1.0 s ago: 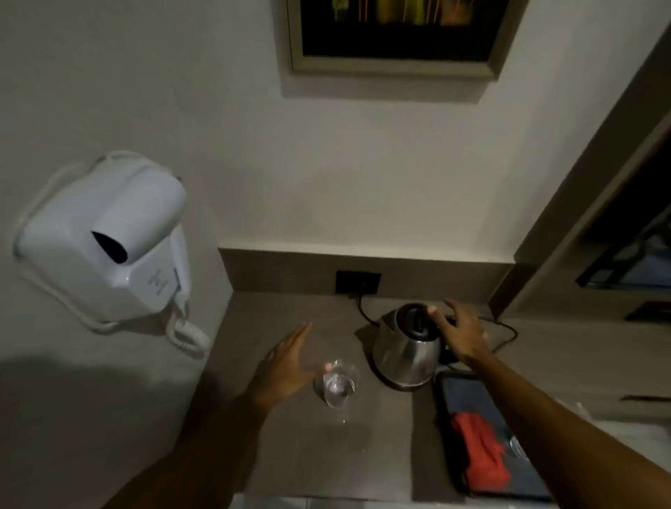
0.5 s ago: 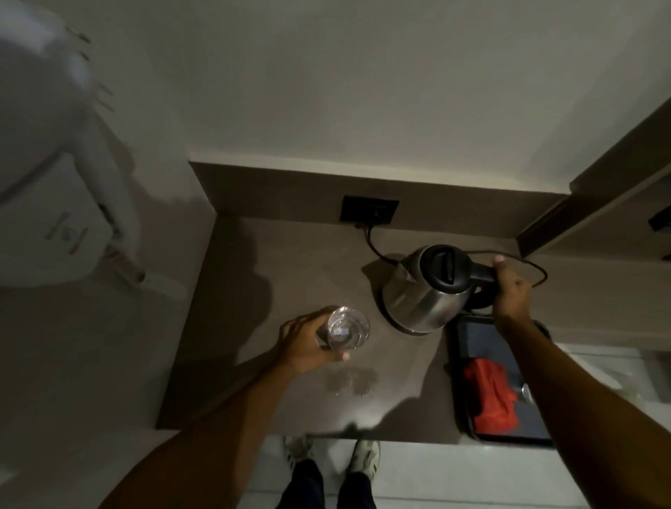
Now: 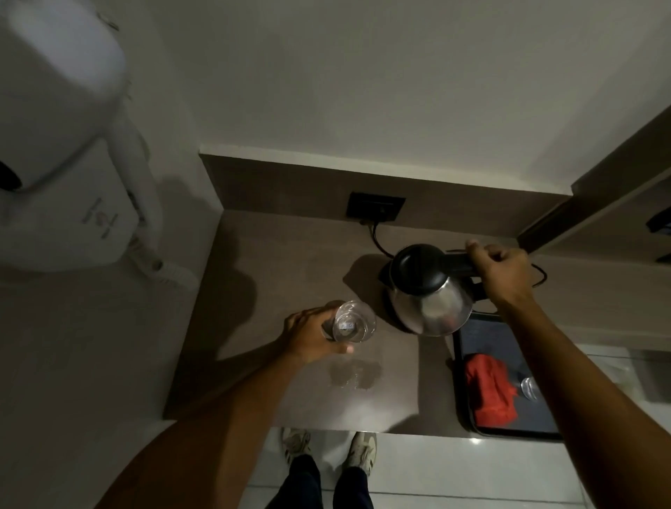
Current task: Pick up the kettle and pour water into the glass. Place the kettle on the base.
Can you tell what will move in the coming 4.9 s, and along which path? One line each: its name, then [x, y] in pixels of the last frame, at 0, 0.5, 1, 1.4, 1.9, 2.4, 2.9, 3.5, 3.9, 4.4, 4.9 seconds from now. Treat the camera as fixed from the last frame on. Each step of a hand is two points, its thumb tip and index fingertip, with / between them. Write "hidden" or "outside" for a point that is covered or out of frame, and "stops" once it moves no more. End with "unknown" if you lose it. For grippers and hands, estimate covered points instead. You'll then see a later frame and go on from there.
steel electric kettle with black lid and handle: [428, 291] [421, 307] [427, 305] [431, 302] [433, 303] [434, 303] [427, 313] [437, 285] stops
red cloth: [491, 390] [491, 390] [491, 390] [491, 390] [491, 390] [491, 390] [491, 390] [491, 390] [491, 390] [491, 390] [481, 374]
right hand: [467, 244]/[464, 266] [418, 264]/[443, 287] [424, 262]/[453, 287] [426, 252]/[459, 278] [424, 249]/[459, 275] [420, 248]/[457, 272] [439, 257]/[463, 287] [508, 256]/[495, 276] [503, 260]/[492, 280] [520, 255]/[498, 266] [474, 383]/[488, 361]

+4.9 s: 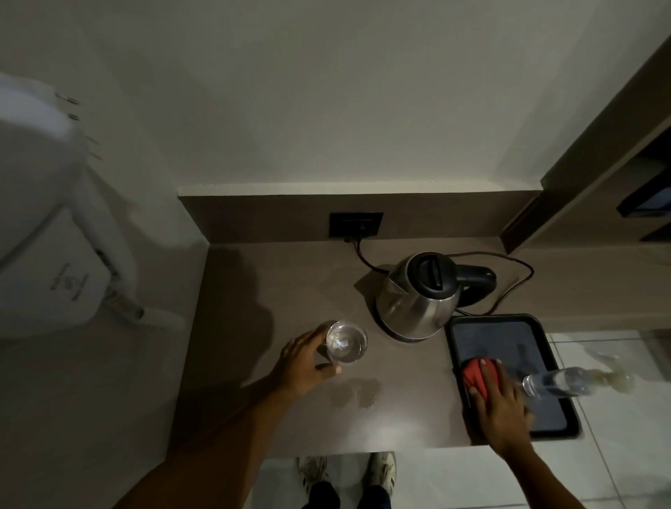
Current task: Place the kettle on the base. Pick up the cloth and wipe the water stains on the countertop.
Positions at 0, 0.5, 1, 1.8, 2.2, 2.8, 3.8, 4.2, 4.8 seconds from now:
red cloth: [481, 378] [423, 370] [306, 403] [328, 424] [346, 394] [370, 383] [326, 413] [392, 377] [298, 486]
left hand: [342, 370]/[333, 324] [295, 387]/[287, 359] [284, 386]/[285, 357] stops
right hand: [472, 388]/[486, 363] [420, 399]/[427, 361] [293, 422]/[310, 395] [330, 444]/[321, 414] [339, 415]/[349, 384] [364, 399]/[377, 373] [325, 430]/[334, 398] [390, 390]/[401, 365] [292, 497]/[291, 479]

